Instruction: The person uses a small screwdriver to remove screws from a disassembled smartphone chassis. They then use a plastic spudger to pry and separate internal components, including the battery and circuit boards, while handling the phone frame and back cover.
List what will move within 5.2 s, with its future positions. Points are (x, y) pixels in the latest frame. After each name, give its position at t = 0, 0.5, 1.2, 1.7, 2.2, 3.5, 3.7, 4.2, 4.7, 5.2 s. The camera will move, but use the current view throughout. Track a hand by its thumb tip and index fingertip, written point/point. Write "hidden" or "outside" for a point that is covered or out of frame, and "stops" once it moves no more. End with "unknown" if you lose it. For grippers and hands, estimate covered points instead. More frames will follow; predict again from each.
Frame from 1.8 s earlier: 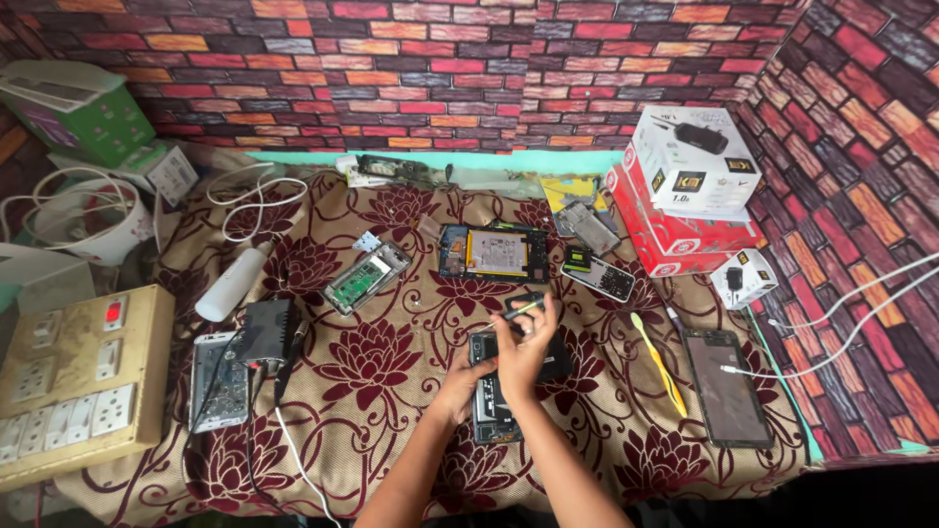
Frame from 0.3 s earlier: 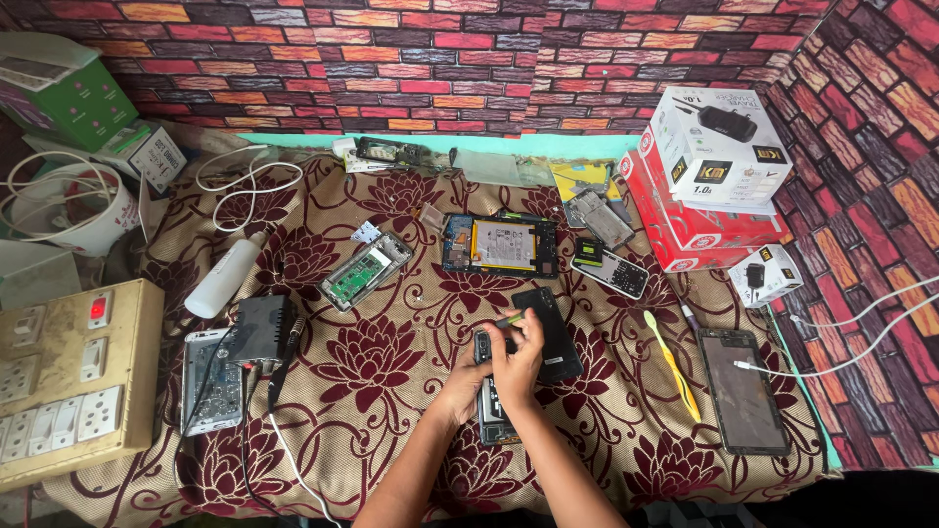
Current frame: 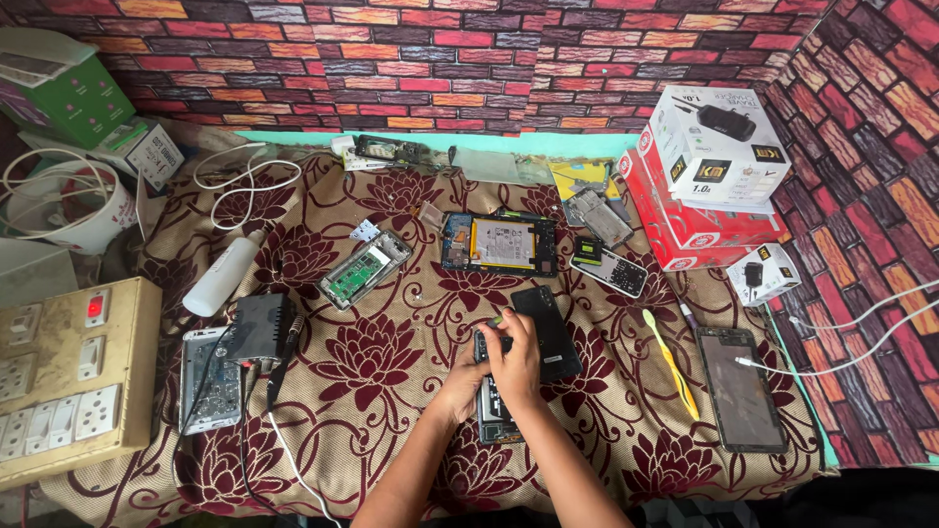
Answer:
open smartphone chassis with black battery: (497, 386) (501, 386) (501, 387) (501, 385) (501, 387) (502, 388) (502, 387) (493, 375) (516, 350) (512, 355)
small green-handled screwdriver: (494, 326) (485, 320) (491, 316) (493, 311) (497, 313) (478, 315) (483, 309) (501, 323) (519, 337) (539, 352)
left hand: (501, 359)/(500, 331) (502, 362)/(502, 335) (503, 361)/(502, 337) (504, 362)/(504, 337) (504, 362)/(505, 338) (502, 362)/(503, 338) (503, 363)/(504, 338) (488, 348)/(496, 330) (476, 338)/(485, 332) (478, 337)/(485, 336)
right hand: (484, 330)/(507, 310) (484, 329)/(496, 306) (491, 323)/(502, 297) (492, 320)/(505, 295) (503, 317)/(514, 293) (493, 337)/(483, 321) (492, 331)/(488, 323) (499, 371)/(504, 370) (525, 369)/(534, 355) (527, 372)/(534, 359)

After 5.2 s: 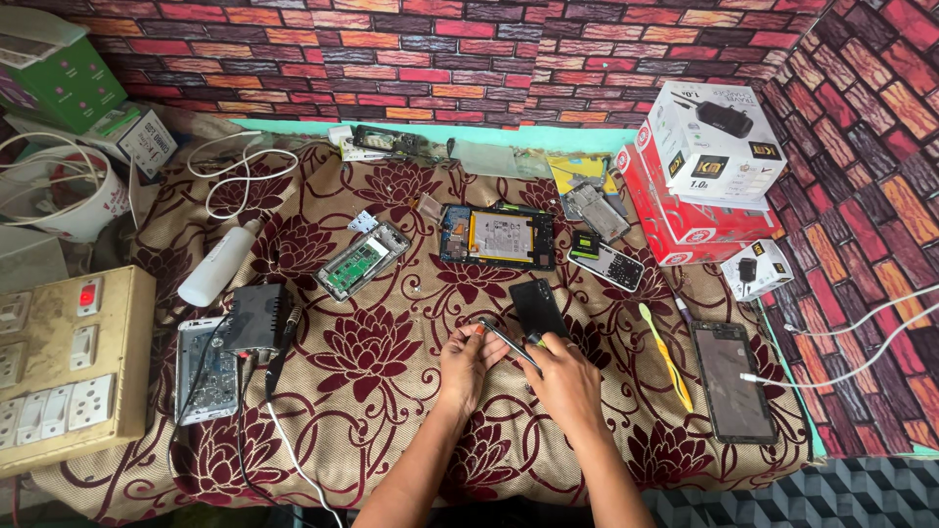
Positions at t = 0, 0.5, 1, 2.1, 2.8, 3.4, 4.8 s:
open smartphone chassis with black battery: (511, 345) (505, 344) (505, 345) (552, 343) (567, 349) (588, 347) (591, 345)
left hand: (476, 327)/(483, 326) (476, 327)/(483, 328) (476, 326)/(482, 326) (469, 325)/(475, 323) (499, 383)/(503, 351) (479, 389)/(506, 346) (517, 315)/(515, 305)
right hand: (526, 361)/(532, 349) (526, 363)/(531, 352) (526, 365)/(530, 354) (556, 349)/(556, 344) (572, 353)/(573, 347) (597, 350)/(594, 337) (599, 348)/(598, 337)

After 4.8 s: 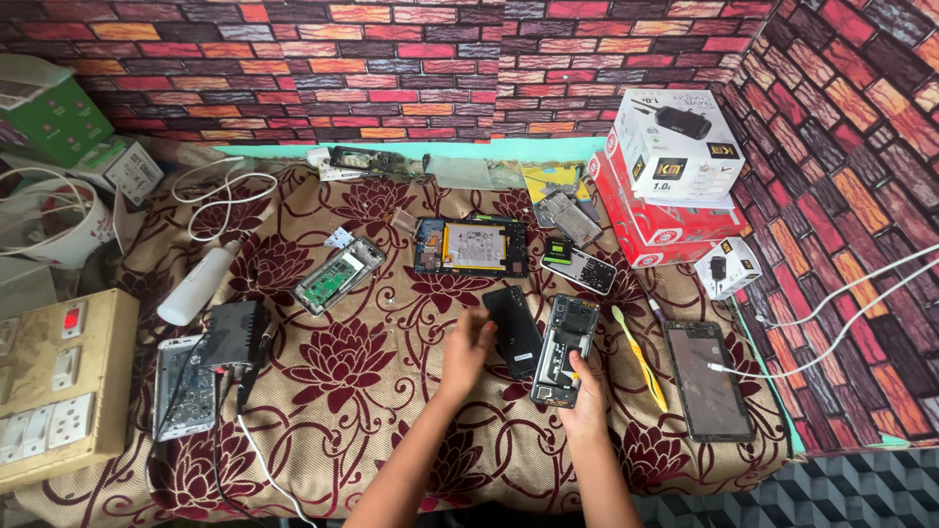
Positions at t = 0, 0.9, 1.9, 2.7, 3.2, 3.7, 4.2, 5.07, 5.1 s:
open smartphone chassis with black battery: (565, 351) (477, 359) (466, 366) (462, 373) stops
small green-handled screwdriver: hidden hidden (545, 316) (510, 300) (502, 302) (494, 306) stops
left hand: (491, 324)/(489, 314) (458, 342)/(477, 338) (470, 351)/(472, 345) stops
right hand: (573, 353)/(572, 342) (480, 359)/(481, 353) (533, 322)/(564, 274) (496, 307)/(539, 276) (491, 311)/(524, 280) (486, 312)/(508, 284) (484, 313)/(503, 292) (497, 314)/(507, 294) (496, 314)/(506, 293)

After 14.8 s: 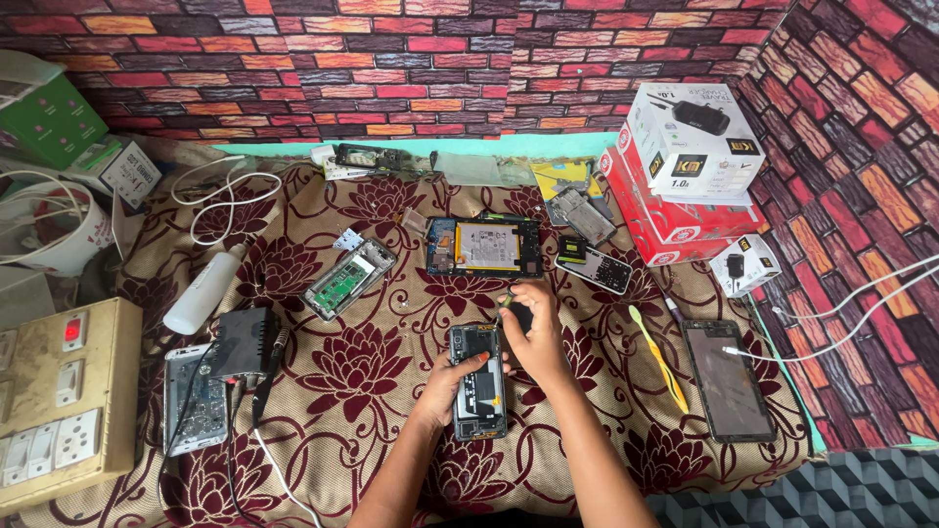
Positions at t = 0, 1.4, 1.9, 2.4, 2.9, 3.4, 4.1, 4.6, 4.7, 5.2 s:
open smartphone chassis with black battery: (477, 381) (473, 367) (497, 343) (494, 341) (488, 352) (487, 352) (485, 355) (498, 342) (522, 342) (582, 332)
small green-handled screwdriver: (503, 308) hidden (493, 357) (517, 336) (509, 343) (509, 344) (506, 347) (523, 336) (551, 328) hidden
left hand: (485, 357)/(494, 346) (463, 343)/(478, 329) (429, 325)/(469, 319) (447, 336)/(452, 319) (458, 348)/(452, 337) (454, 346)/(451, 340) (453, 344)/(451, 341) (450, 344)/(451, 341) (451, 343)/(453, 341) (508, 341)/(509, 334)
right hand: (506, 313)/(516, 290) (475, 364)/(481, 365) (511, 365)/(498, 358) (506, 356)/(507, 339) (497, 369)/(500, 347) (497, 368)/(499, 348) (498, 370)/(498, 351) (505, 359)/(506, 346) (523, 348)/(524, 333) (594, 334)/(597, 326)

